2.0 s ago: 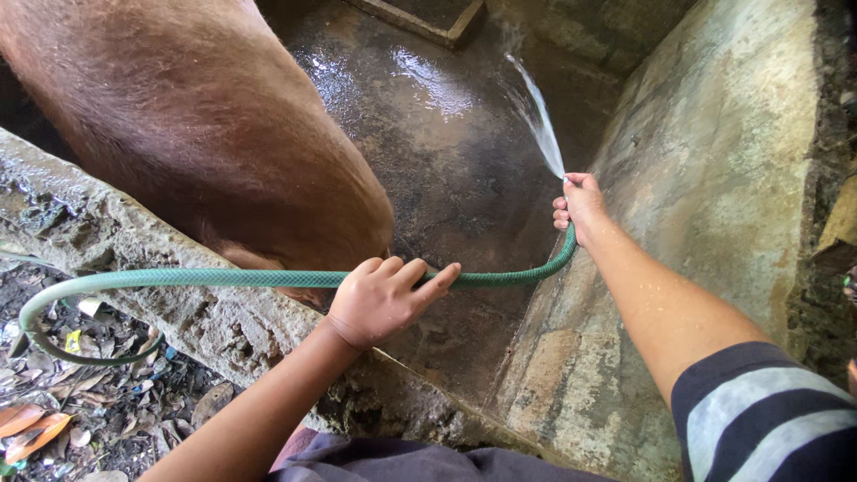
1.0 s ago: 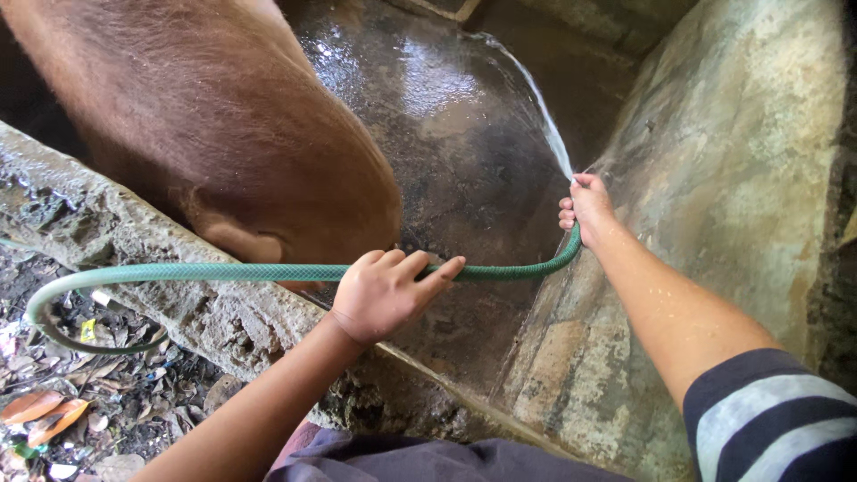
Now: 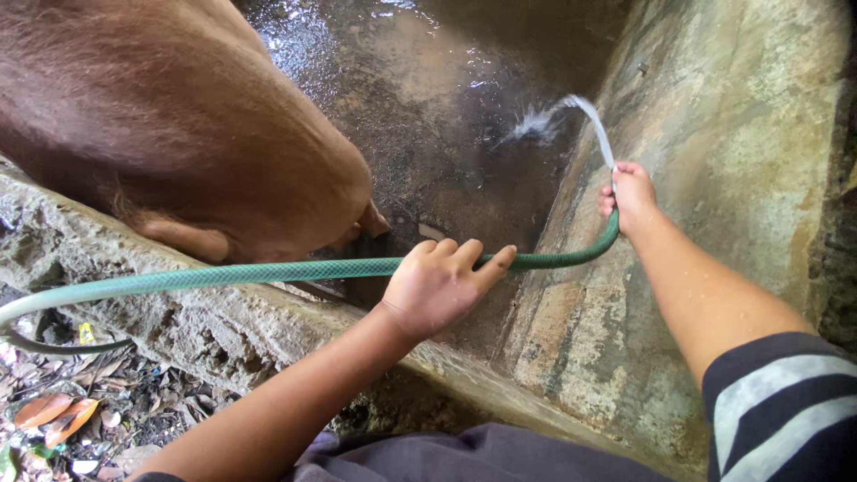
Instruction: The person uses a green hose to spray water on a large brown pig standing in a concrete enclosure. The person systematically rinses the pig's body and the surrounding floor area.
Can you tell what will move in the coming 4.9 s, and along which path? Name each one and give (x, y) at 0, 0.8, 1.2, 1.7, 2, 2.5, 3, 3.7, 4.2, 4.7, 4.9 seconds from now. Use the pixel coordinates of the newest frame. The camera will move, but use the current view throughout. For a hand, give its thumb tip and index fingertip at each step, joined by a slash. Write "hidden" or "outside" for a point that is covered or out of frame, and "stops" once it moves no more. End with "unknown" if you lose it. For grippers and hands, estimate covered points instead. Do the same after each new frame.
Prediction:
green garden hose: (378, 266) (381, 271) (381, 270) (382, 272) (382, 276) (383, 280) (382, 282) (338, 302) (337, 301) (338, 309) (337, 309)
left hand: (480, 275)/(509, 243) (488, 276)/(518, 245) (480, 275)/(518, 243) (488, 275)/(520, 242) (481, 279)/(520, 246) (474, 294)/(510, 264) (479, 298)/(513, 262) (454, 295)/(468, 256) (456, 300)/(462, 270) stops
right hand: (614, 174)/(617, 166) (588, 168)/(590, 161) (581, 157)/(581, 151) (566, 142)/(565, 138) (558, 136)/(558, 132) (582, 194)/(583, 186) (565, 177)/(563, 173) (530, 128)/(530, 117) (545, 208)/(544, 202) (528, 176)/(528, 172) (524, 160)/(524, 157)

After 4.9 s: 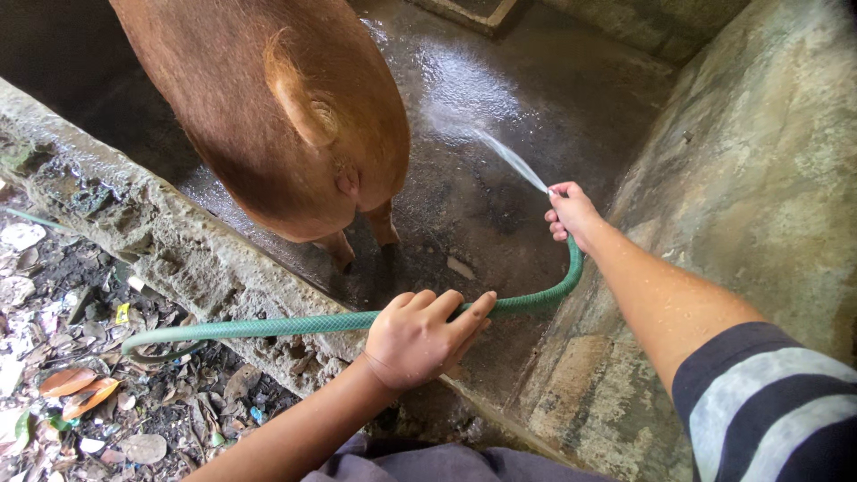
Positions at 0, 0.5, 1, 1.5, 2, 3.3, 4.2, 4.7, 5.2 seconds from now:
right hand: (551, 195)/(552, 192) (546, 216)/(544, 214) (540, 201)/(538, 198) (534, 195)/(530, 192) (529, 192)/(526, 191) (577, 237)/(576, 229) (571, 176)/(570, 172) (573, 176)/(573, 172) (568, 170)/(566, 167)

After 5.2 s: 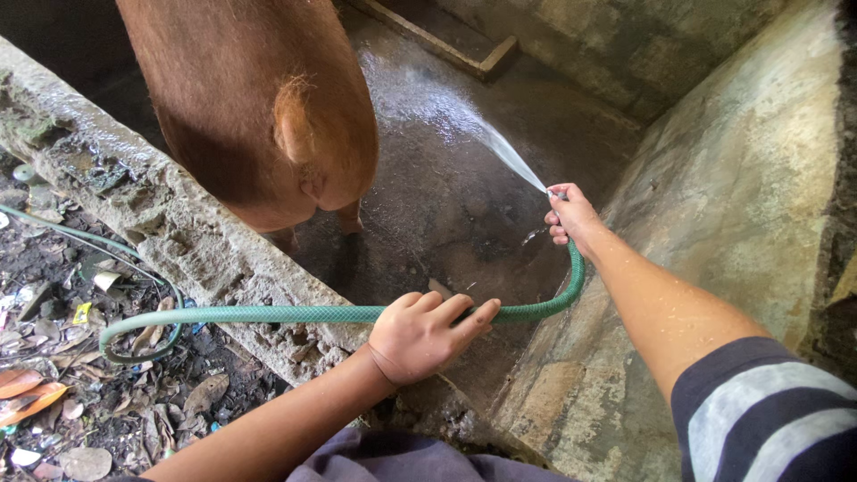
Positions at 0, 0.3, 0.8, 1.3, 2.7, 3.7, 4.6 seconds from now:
right hand: (552, 196)/(550, 194) (554, 182)/(552, 178) (549, 182)/(547, 179) (553, 183)/(549, 179) (572, 216)/(570, 211) (553, 184)/(546, 180) (553, 191)/(551, 186)

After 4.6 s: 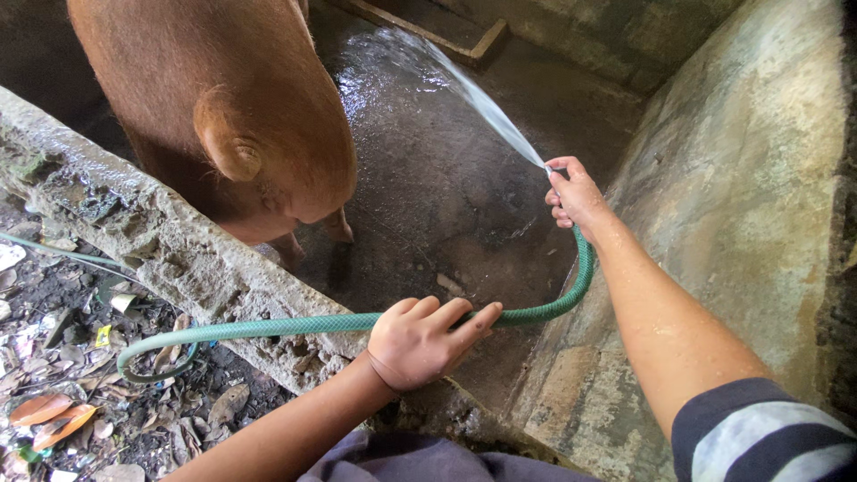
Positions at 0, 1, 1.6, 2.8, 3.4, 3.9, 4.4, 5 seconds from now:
green garden hose: (356, 321) (344, 322) (336, 322) (341, 317) (357, 301) (374, 297) (339, 193) (364, 306)
left hand: (480, 332)/(501, 304) (496, 333)/(465, 325) (489, 320)/(473, 308) (496, 312)/(477, 301) (493, 316)/(469, 309) (493, 312)/(517, 295) (509, 228)/(519, 200) (493, 306)/(517, 295)
right hand: (551, 175)/(548, 170) (533, 285)/(532, 280) (526, 299)/(526, 295) (515, 315)/(514, 311) (568, 311)/(563, 316) (559, 328)/(562, 332) (529, 280)/(528, 284) (521, 343)/(523, 346)

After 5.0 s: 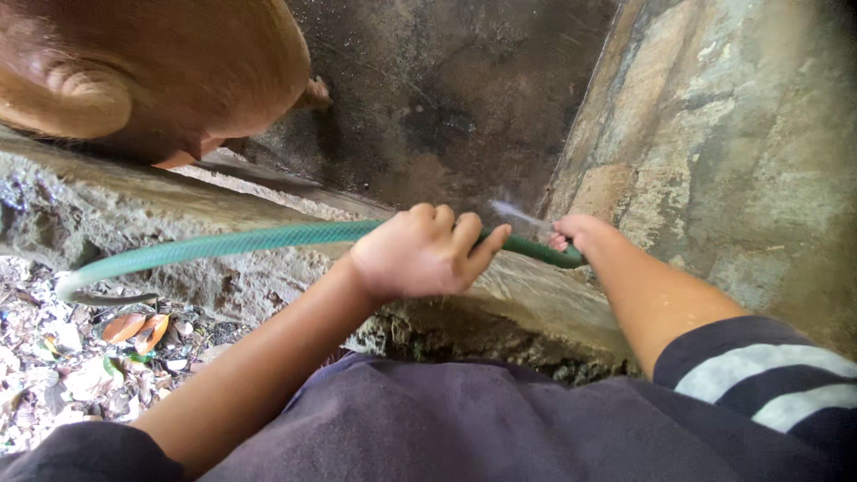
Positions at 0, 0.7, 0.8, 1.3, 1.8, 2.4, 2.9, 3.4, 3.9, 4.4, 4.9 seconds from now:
green garden hose: (345, 232) (341, 242) (341, 244) (335, 245) (318, 259) (318, 259) (321, 260) (320, 251) (314, 246) (309, 248) (310, 254)
left hand: (470, 239)/(500, 221) (458, 252)/(486, 227) (453, 255)/(484, 229) (460, 255)/(484, 226) (446, 258)/(472, 232) (446, 263)/(471, 238) (443, 265)/(474, 239) (431, 266)/(466, 236) stops
right hand: (542, 226)/(544, 230) (514, 246)/(520, 249) (521, 250)/(519, 254) (484, 210)/(478, 208) (454, 203)/(447, 203) (461, 203)/(454, 203) (473, 205)/(468, 203) (499, 207)/(495, 207) (509, 202)/(506, 199) (497, 184)/(494, 181) (486, 182)/(483, 179)

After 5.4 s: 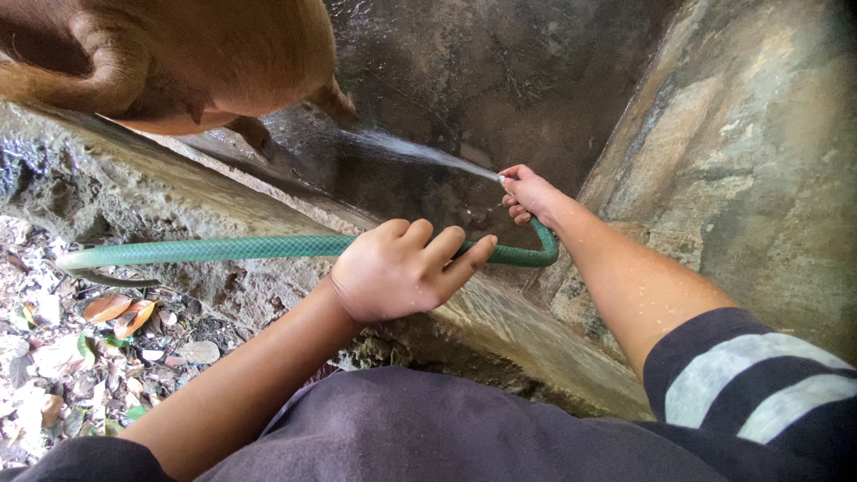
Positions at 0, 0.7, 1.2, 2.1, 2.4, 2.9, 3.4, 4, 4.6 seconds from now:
green garden hose: (325, 245) (325, 235) (323, 239) (328, 237) (333, 241) (332, 228) (349, 213) (381, 215) (368, 228)
left hand: (447, 263)/(489, 235) (444, 264)/(481, 239) (445, 265)/(481, 237) (448, 262)/(487, 236) (437, 276)/(481, 248) (424, 266)/(458, 241) (479, 268)/(459, 241) (559, 262)/(527, 240) (549, 282)/(517, 266)
right hand: (505, 181)/(501, 179) (532, 237)/(529, 232) (529, 223)/(528, 219) (542, 187)/(542, 182) (557, 182)/(555, 179) (589, 221)/(594, 210) (594, 224)/(593, 222) (602, 223)/(603, 226) (580, 203)/(581, 201)

